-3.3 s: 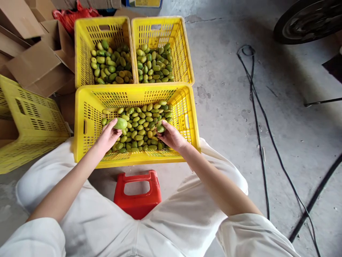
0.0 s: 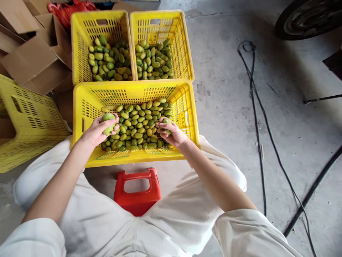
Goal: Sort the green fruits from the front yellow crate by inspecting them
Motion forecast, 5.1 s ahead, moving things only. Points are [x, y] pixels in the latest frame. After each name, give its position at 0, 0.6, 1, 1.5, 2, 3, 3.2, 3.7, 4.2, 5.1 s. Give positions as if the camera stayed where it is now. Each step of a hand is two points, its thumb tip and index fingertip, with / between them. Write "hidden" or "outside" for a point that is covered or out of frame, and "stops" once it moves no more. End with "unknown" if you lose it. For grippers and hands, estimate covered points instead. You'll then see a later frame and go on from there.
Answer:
large light green mango: [108, 124] [111, 125] [117, 124] [116, 123] [116, 121] [106, 120] [109, 123] [113, 123] [110, 119] [99, 117]
small olive-green mango: [166, 127] [165, 126] [159, 125] [162, 126] [159, 129] [165, 127] [164, 129] [160, 128] [158, 124] [160, 122]
left hand: [119, 123]/[116, 118] [120, 124]/[118, 118] [118, 117]/[121, 117] [115, 113]/[116, 118] [113, 117]/[118, 114] [105, 108]/[109, 114] [114, 115]/[114, 116] [118, 121]/[115, 116] [110, 114]/[114, 108] [102, 106]/[102, 112]
right hand: [159, 126]/[162, 122] [158, 127]/[161, 122] [158, 124]/[158, 119] [161, 117]/[159, 124] [160, 123]/[157, 120] [164, 117]/[162, 123] [160, 122]/[161, 120] [157, 123]/[158, 122] [159, 123]/[157, 119] [159, 120]/[160, 118]

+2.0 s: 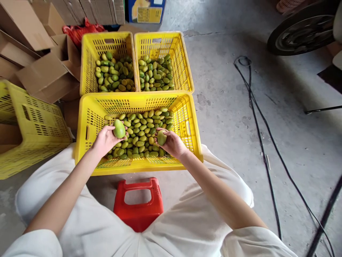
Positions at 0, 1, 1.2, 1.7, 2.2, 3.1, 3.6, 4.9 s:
large light green mango: [119, 129] [110, 129] [113, 132] [116, 131] [114, 128] [104, 126] [113, 126] [118, 132]
small olive-green mango: [161, 138] [167, 136] [166, 138] [162, 137] [160, 133] [162, 131] [177, 127] [162, 136]
left hand: [117, 126]/[122, 123] [110, 117]/[112, 123] [118, 124]/[117, 124] [122, 130]/[118, 125] [114, 123]/[117, 117] [106, 116]/[106, 121] [115, 125]/[114, 120] [118, 127]/[122, 125]
right hand: [162, 132]/[159, 130] [166, 127]/[164, 132] [162, 132]/[163, 130] [159, 132]/[159, 131] [161, 132]/[159, 128] [162, 129]/[162, 128] [176, 117]/[172, 121] [162, 129]/[158, 129]

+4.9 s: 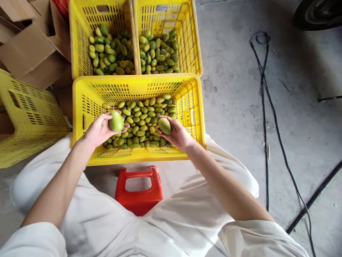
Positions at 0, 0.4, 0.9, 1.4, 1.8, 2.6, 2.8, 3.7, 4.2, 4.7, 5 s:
large light green mango: [116, 121] [119, 120] [110, 119] [118, 120] [117, 120] [119, 120] [121, 123] [121, 121] [114, 125] [108, 124] [108, 124]
small olive-green mango: [165, 126] [164, 121] [171, 123] [167, 124] [168, 123] [164, 124] [161, 123] [164, 124] [167, 128] [166, 133] [161, 120]
left hand: [115, 115]/[120, 114] [121, 117]/[117, 117] [121, 122]/[119, 116] [121, 117]/[119, 115] [118, 116]/[120, 111] [118, 113]/[121, 113] [126, 122]/[121, 116] [125, 120]/[122, 116] [115, 117]/[116, 118] [109, 107]/[113, 119] [108, 108]/[112, 119]
right hand: [165, 118]/[160, 118] [162, 122]/[166, 117] [164, 121]/[164, 118] [165, 117]/[167, 117] [168, 116]/[164, 116] [165, 119]/[162, 117] [162, 122]/[161, 116] [161, 120]/[166, 120] [159, 125]/[165, 124] [168, 128]/[163, 130] [164, 115]/[160, 112]

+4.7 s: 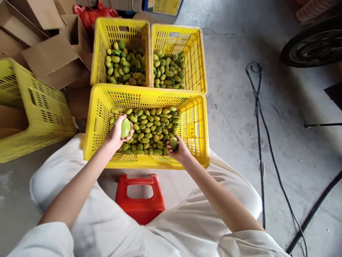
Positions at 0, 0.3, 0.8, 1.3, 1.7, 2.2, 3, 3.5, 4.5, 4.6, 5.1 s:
large light green mango: [125, 128] [126, 129] [127, 131] [126, 128] [138, 68] hidden hidden hidden hidden hidden hidden
small olive-green mango: [173, 143] [170, 130] hidden hidden hidden hidden hidden hidden hidden hidden hidden
pale yellow-green mango: hidden hidden hidden hidden hidden hidden hidden hidden [128, 137] [134, 135] [136, 146]
dark green mango: hidden hidden hidden hidden hidden hidden hidden hidden hidden [160, 136] [170, 143]
left hand: [128, 114]/[130, 125] [128, 115]/[130, 125] [128, 119]/[131, 128] [127, 121]/[131, 122] [130, 76]/[132, 83] [121, 144]/[118, 140] [115, 139]/[115, 135] [115, 144]/[115, 137] [128, 140]/[127, 134] [134, 139]/[132, 132] [140, 152]/[133, 140]
right hand: [175, 138]/[171, 140] [172, 125]/[169, 122] [160, 139]/[159, 141] [159, 151]/[159, 155] [159, 151]/[158, 154] [169, 134]/[168, 131] [169, 124]/[170, 118] [170, 142]/[168, 138] unknown

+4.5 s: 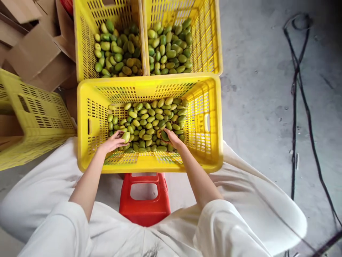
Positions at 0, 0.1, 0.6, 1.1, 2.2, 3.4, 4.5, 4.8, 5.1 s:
pale yellow-green mango: [126, 137] [130, 135] [126, 154] [129, 149] [128, 155] [133, 151] [137, 155] [134, 155] [137, 157]
dark green mango: hidden [161, 133] [167, 148] [166, 150] [166, 153] [159, 150] [157, 156] stops
left hand: [126, 141]/[124, 134] [130, 141]/[128, 132] [130, 162]/[124, 147] [130, 152]/[126, 147] [132, 150]/[138, 145] [140, 165]/[134, 139] [146, 166]/[141, 150] [141, 163]/[139, 149] [145, 166]/[144, 149]

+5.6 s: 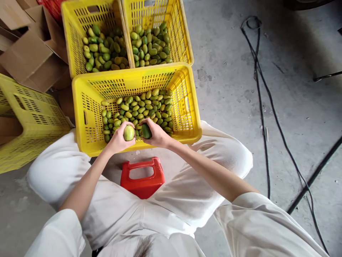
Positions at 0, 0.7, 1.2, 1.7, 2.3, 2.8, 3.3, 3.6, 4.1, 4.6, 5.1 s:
pale yellow-green mango: [129, 133] [131, 130] [130, 132] [134, 134] [131, 132] [131, 129] [132, 129] [130, 128] [129, 127] [126, 127] [124, 127]
dark green mango: [146, 131] [144, 131] [144, 133] [146, 133] [146, 125] [146, 127] [146, 125] [145, 125] [148, 124] [148, 121] [148, 121]
left hand: [135, 139]/[133, 128] [137, 137]/[135, 122] [137, 137]/[134, 127] [139, 143]/[136, 128] [140, 140]/[135, 124] [140, 137]/[134, 119] [140, 137]/[136, 122] [139, 137]/[132, 118] [136, 133]/[132, 122] [137, 134]/[129, 121] [135, 131]/[127, 121]
right hand: [142, 139]/[139, 126] [139, 140]/[137, 125] [140, 142]/[139, 128] [144, 142]/[142, 130] [138, 136]/[141, 118] [139, 138]/[140, 119] [144, 135]/[139, 117] [139, 136]/[141, 116] [138, 134]/[145, 118] [142, 125]/[145, 116] [144, 124]/[144, 116]

